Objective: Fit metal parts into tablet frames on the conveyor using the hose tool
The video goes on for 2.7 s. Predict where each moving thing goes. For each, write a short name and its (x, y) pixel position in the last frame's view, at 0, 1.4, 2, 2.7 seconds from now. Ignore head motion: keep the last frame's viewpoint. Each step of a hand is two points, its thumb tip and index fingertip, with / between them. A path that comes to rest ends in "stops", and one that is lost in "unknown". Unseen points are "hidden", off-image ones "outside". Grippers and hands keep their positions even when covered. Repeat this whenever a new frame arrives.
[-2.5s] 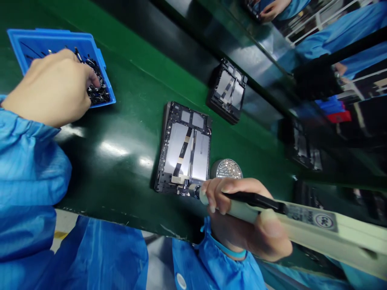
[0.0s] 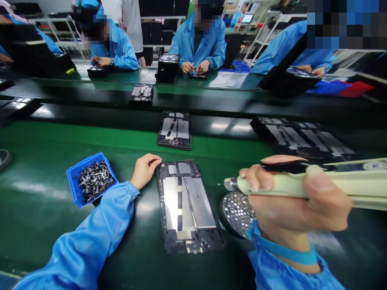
cream electric screwdriver with hose: (314, 184) (175, 139) (167, 140) (241, 138)
black tablet frame with silver panel: (188, 205) (188, 205) (188, 205) (176, 202)
left hand: (160, 160)/(161, 162) (160, 164)/(164, 165) (160, 164)/(163, 166) (167, 193)/(160, 196)
right hand: (306, 173)/(269, 164) (159, 138)/(159, 142) (150, 140)/(154, 148) (229, 121)/(204, 128)

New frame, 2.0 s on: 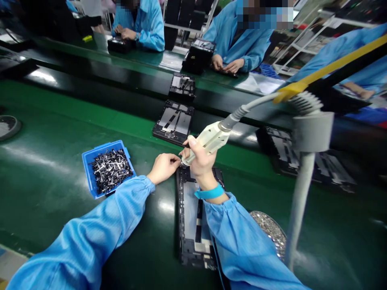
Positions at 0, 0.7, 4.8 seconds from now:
cream electric screwdriver with hose: (207, 142) (377, 173) outside
black tablet frame with silver panel: (197, 219) (194, 207) hidden
left hand: (179, 162)/(181, 165) (186, 197)/(177, 197) (227, 223)/(228, 221)
right hand: (186, 137)/(186, 147) outside/(297, 142) outside

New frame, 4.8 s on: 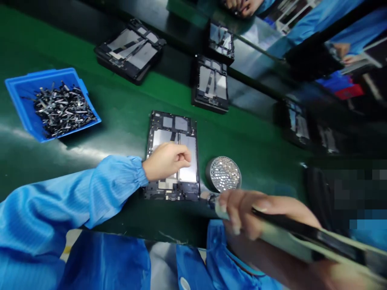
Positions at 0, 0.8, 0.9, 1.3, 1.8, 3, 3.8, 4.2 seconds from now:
cream electric screwdriver with hose: (308, 240) (317, 172) (314, 171) (305, 169) (305, 99) (171, 57) hidden hidden
black tablet frame with silver panel: (172, 156) (172, 156) (172, 156) (172, 156) (172, 156) (172, 156) (166, 154) (188, 81)
small metal part with black wire: hidden (178, 132) (176, 131) (160, 109) (153, 110) (151, 113) hidden hidden
left hand: (188, 164)/(188, 162) (180, 131)/(175, 134) (176, 128)/(172, 130) (162, 110)/(158, 104) (149, 108)/(150, 112) (148, 111)/(151, 115) (156, 185)/(173, 167) (185, 96)/(188, 89)
right hand: (323, 253)/(255, 202) (293, 155)/(265, 152) (292, 155)/(262, 152) (284, 157)/(263, 153) (262, 83)/(228, 95) (146, 49)/(147, 68) unknown

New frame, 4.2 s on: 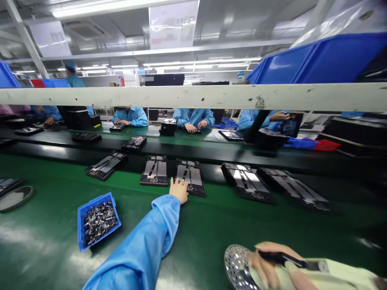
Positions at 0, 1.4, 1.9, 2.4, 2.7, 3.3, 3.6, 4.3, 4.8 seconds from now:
cream electric screwdriver with hose: hidden (293, 256) (289, 256) outside outside outside outside (295, 252) (291, 251)
black tablet frame with silver panel: (189, 176) (224, 177) stops
small metal part with black wire: hidden hidden hidden (144, 223) (160, 233) (205, 261) (203, 264) (182, 227) (166, 205)

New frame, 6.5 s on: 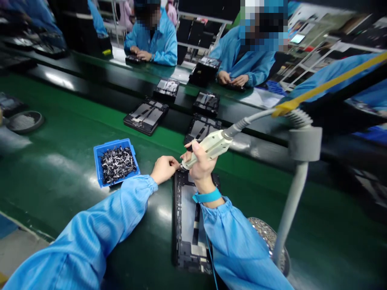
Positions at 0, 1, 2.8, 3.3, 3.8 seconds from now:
cream electric screwdriver with hose: (209, 148) hidden outside outside outside
black tablet frame with silver panel: (195, 222) (214, 196) hidden hidden hidden
left hand: (177, 165)/(179, 169) (194, 174)/(192, 160) unknown

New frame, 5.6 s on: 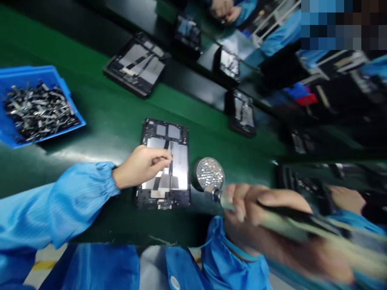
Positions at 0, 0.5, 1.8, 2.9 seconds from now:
cream electric screwdriver with hose: (308, 234) (280, 168) (282, 153) (180, 75)
small metal part with black wire: (172, 160) (165, 132) (150, 116) (150, 120)
left hand: (171, 161)/(172, 166) (169, 132)/(161, 132) (148, 114)/(146, 116) (145, 121)/(148, 123)
right hand: (307, 226)/(256, 197) (266, 154)/(242, 150) (291, 144)/(260, 135) (157, 66)/(151, 80)

